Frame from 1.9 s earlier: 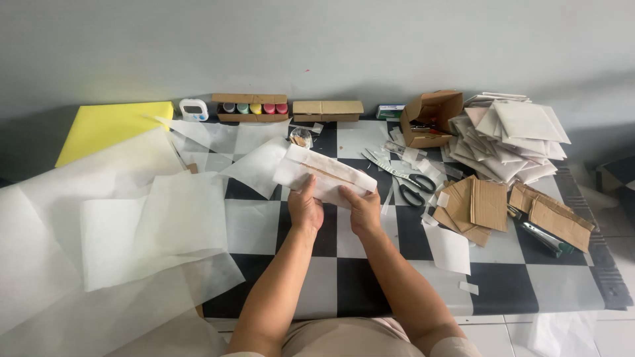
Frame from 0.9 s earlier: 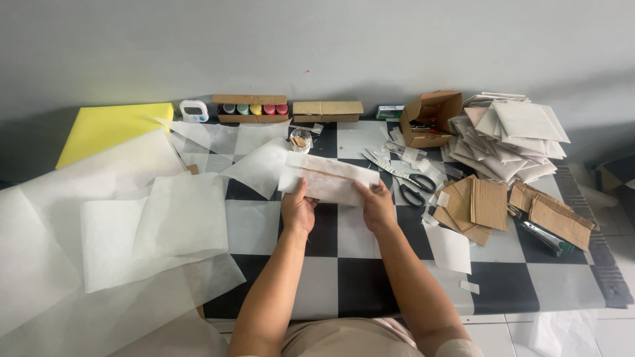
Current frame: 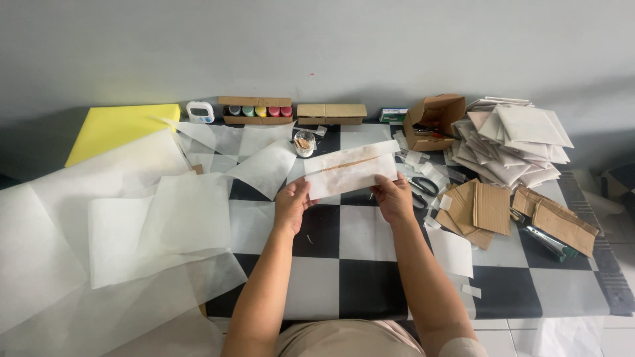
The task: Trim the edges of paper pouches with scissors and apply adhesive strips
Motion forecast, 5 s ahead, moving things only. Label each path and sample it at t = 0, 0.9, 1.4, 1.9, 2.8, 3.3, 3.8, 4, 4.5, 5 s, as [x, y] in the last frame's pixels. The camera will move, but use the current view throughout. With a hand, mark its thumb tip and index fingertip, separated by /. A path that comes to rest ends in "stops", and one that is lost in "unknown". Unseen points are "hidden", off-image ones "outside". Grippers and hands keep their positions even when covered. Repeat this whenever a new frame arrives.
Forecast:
white paper pouch with brown insert: [350, 170] [357, 206] [347, 216] [318, 211] [308, 218] [311, 213] [313, 209] [315, 210] [319, 211] [325, 213]
black-handled scissors: [409, 182] [409, 182] [409, 182] [400, 176] [383, 203] [374, 205] stops
left hand: [308, 180]/[309, 177] [340, 184]/[332, 169] [353, 194]/[349, 194] [328, 190]/[328, 185] [315, 181]/[311, 184] [322, 182]/[320, 182] [326, 183]/[327, 180] [327, 184]/[328, 180] [333, 187]/[334, 183] [341, 190]/[341, 188]
right hand: [375, 175]/[384, 169] [371, 195]/[376, 187] [356, 192]/[358, 191] [410, 190]/[406, 179] [387, 223]/[380, 200] [377, 231]/[369, 202] stops

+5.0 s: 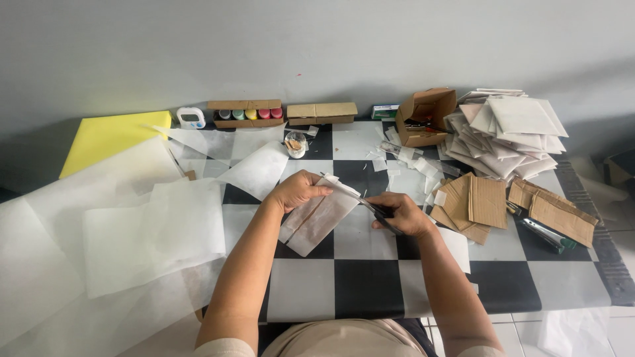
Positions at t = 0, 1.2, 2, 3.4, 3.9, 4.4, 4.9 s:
white paper pouch with brown insert: [319, 215] [330, 197] [314, 171] [337, 202] [328, 207] [310, 206] [310, 205]
black-handled scissors: [366, 203] [373, 182] [384, 173] [382, 176] [368, 181] [374, 202] [376, 199]
left hand: [333, 192]/[334, 189] [316, 163]/[315, 167] [305, 171]/[305, 168] [322, 187]/[306, 162] [329, 187]/[328, 184] [319, 183]/[321, 181] [321, 184]/[323, 182]
right hand: [369, 227]/[365, 199] [366, 203]/[368, 187] [365, 185]/[374, 175] [355, 197]/[363, 183] [348, 208]/[354, 189] [378, 232]/[377, 207] [379, 231]/[378, 198]

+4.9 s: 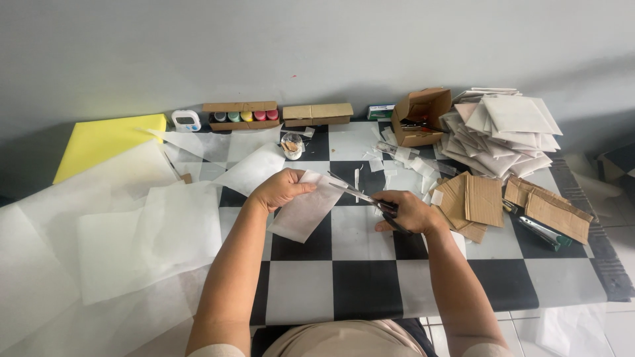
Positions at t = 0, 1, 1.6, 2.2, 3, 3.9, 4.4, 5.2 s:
white paper pouch with brown insert: [307, 207] [313, 210] [323, 214] [325, 217] [327, 218] [331, 191] [312, 182] [286, 178]
black-handled scissors: [372, 200] [370, 202] [370, 204] [371, 207] [369, 206] [389, 179] [380, 178] [368, 199]
left hand: [317, 186]/[320, 184] [324, 189]/[328, 189] [338, 195]/[340, 195] [339, 196]/[342, 199] [339, 198]/[341, 199] [334, 208]/[338, 220] [316, 191]/[311, 185] [298, 177]/[286, 173]
right hand: [376, 232]/[374, 199] [374, 230]/[372, 202] [372, 231]/[370, 202] [371, 230]/[373, 206] [366, 228]/[367, 207] [359, 189]/[372, 182] [357, 202]/[367, 182] [375, 218]/[379, 192]

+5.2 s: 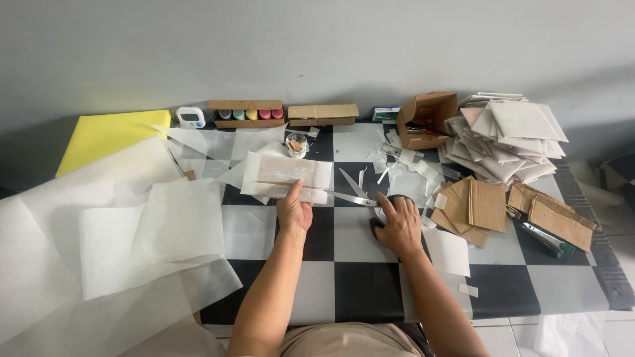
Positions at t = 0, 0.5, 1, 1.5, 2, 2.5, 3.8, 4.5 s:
black-handled scissors: [369, 202] [379, 195] [381, 196] [376, 199] [375, 201] [375, 201] [363, 222] [367, 226]
left hand: [300, 178]/[288, 174] [311, 182]/[298, 175] [314, 184]/[301, 175] [312, 183]/[296, 175] [311, 184]/[297, 177] [309, 184]/[292, 177] [296, 195]/[290, 174] [294, 200]/[290, 178]
right hand: [376, 221]/[380, 195] [378, 211]/[387, 188] [379, 210]/[387, 188] [381, 212]/[381, 192] [384, 214]/[380, 195] [385, 213]/[380, 198] [384, 238]/[357, 241] [380, 250]/[371, 243]

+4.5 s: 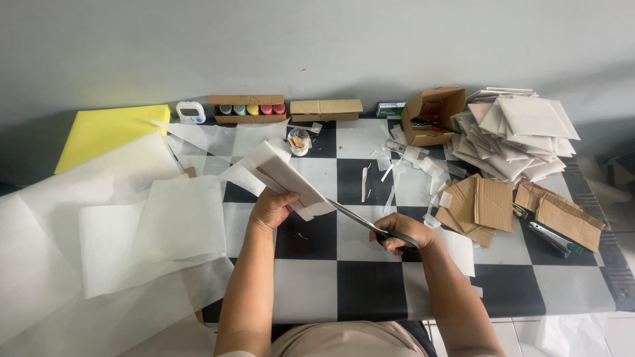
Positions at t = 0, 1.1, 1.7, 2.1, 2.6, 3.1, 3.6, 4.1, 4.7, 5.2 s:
white paper pouch with brown insert: [288, 179] [288, 176] [278, 162] [277, 159] [277, 160] [290, 163] stops
black-handled scissors: [371, 226] [372, 223] [369, 212] [363, 209] [363, 209] [361, 209] [363, 207] stops
left hand: [297, 198]/[293, 175] [299, 192]/[296, 171] [288, 169]/[284, 159] [291, 164]/[288, 161] [293, 168]/[287, 160] [310, 174]/[300, 166] [313, 172]/[304, 167] [310, 173]/[298, 163] stops
right hand: [385, 251]/[375, 243] [385, 247]/[376, 240] [369, 241]/[369, 219] [369, 232]/[370, 204] [369, 229]/[371, 205] [370, 225]/[367, 203] [373, 212]/[367, 200] [368, 216]/[368, 202] [368, 219]/[371, 205] [374, 210]/[374, 202]

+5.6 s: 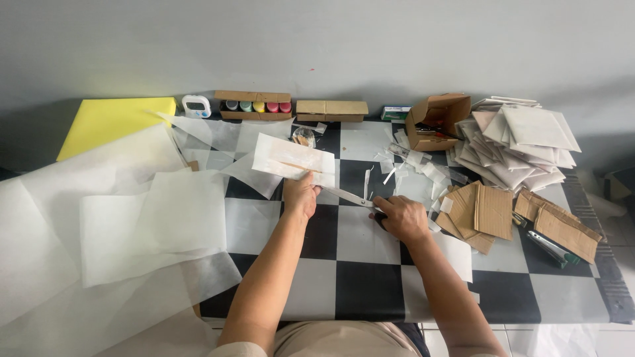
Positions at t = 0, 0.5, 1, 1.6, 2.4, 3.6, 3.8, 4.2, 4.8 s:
white paper pouch with brown insert: [294, 161] [295, 159] [295, 158] [295, 158] [290, 162] [350, 204] [347, 205] [343, 209] [362, 168]
black-handled scissors: [368, 203] [369, 203] [369, 203] [369, 202] [367, 203] [391, 174] [388, 174] [384, 176] [404, 180]
left hand: [313, 166]/[295, 161] [313, 167]/[295, 163] [313, 163]/[296, 161] [313, 164]/[294, 159] [309, 163]/[293, 161] [338, 197]/[338, 199] [342, 182]/[343, 184] [342, 184]/[338, 191] [366, 211]/[349, 231]
right hand: [376, 212]/[376, 201] [374, 211]/[377, 201] [375, 212]/[377, 200] [375, 210]/[378, 200] [373, 213]/[377, 203] [369, 193]/[378, 180] [363, 195]/[373, 181] [358, 200]/[368, 185] [380, 175]/[393, 175]

